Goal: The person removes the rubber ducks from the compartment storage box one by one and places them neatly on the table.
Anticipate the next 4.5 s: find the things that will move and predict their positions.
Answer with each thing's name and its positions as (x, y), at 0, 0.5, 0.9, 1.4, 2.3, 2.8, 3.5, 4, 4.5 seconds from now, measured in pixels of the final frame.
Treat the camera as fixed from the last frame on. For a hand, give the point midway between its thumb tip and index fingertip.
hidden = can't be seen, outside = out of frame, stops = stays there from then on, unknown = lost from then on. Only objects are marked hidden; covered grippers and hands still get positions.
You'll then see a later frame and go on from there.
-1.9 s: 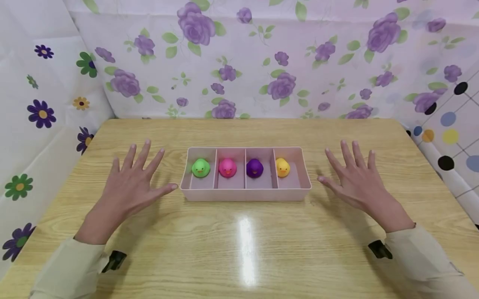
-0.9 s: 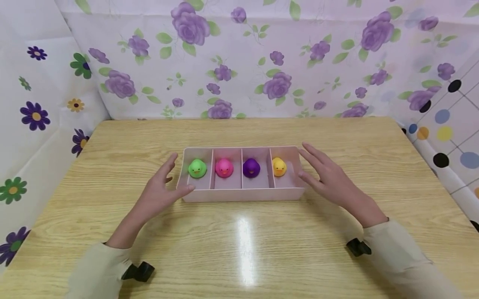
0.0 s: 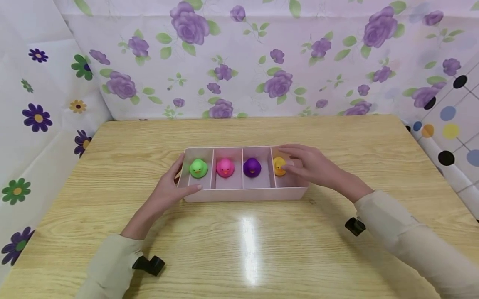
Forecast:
yellow rubber duck: (279, 167) (279, 167) (279, 167) (280, 168) (279, 166) (280, 162) (282, 162) (287, 157) (296, 150)
right hand: (277, 159) (271, 161) (271, 163) (274, 167) (274, 165) (277, 159) (280, 159) (284, 154) (292, 148)

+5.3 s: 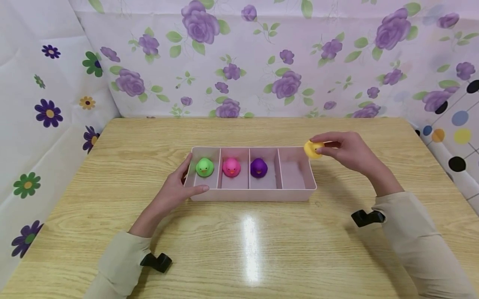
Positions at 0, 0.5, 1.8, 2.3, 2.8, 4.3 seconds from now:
right hand: (309, 146) (313, 145) (311, 155) (310, 155) (314, 143) (279, 155)

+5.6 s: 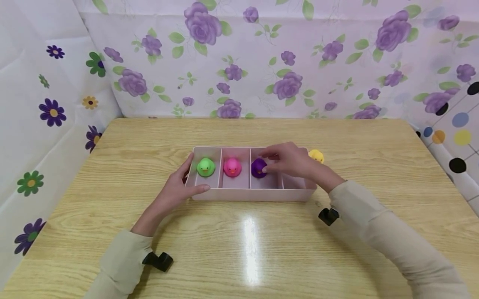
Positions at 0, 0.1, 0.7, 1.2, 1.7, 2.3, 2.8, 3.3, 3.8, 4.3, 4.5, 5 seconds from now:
purple rubber duck: (259, 169) (259, 169) (258, 168) (258, 168) (258, 168) (260, 168) (265, 167) (273, 161) (283, 158) (294, 157) (299, 154) (310, 151)
right hand: (257, 162) (255, 162) (251, 170) (251, 172) (250, 170) (251, 169) (259, 165) (268, 159) (280, 156) (291, 155) (296, 153) (306, 149)

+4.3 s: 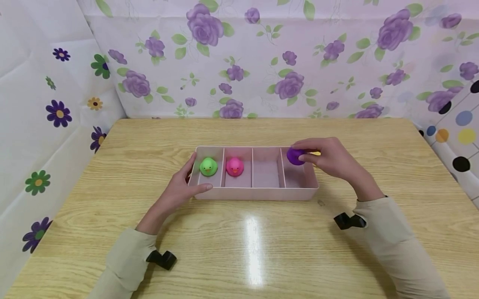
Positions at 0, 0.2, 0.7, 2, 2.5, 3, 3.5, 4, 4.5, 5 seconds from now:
purple rubber duck: (296, 156) (301, 153) (312, 150) (335, 151) (337, 156) stops
right hand: (293, 154) (298, 152) (308, 148) (331, 147) (334, 152) (332, 155) (332, 156) (332, 145) (319, 146) (309, 150)

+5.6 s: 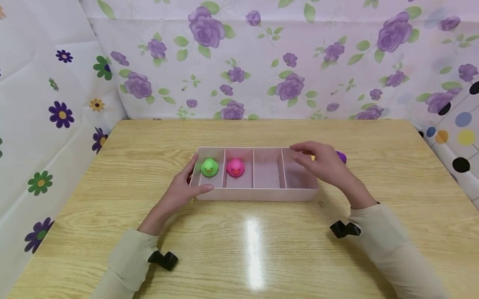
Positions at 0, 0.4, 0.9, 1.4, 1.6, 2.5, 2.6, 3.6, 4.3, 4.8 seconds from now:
right hand: (289, 153) (276, 154) (262, 153) (251, 152) (245, 154) (230, 166) (230, 168) (229, 172) (230, 168) (234, 165)

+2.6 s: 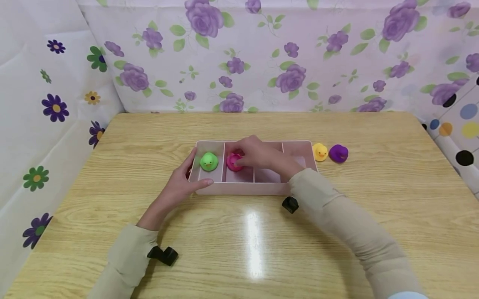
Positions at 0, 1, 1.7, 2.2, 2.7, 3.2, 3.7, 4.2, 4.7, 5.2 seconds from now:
pink rubber duck: (235, 162) (234, 165) (236, 163) (239, 163) (247, 161) (261, 158) (275, 154) (285, 152) (295, 148) (305, 146)
right hand: (229, 162) (229, 167) (230, 163) (234, 160) (243, 160) (258, 155) (273, 152) (283, 152) (292, 148) (303, 144)

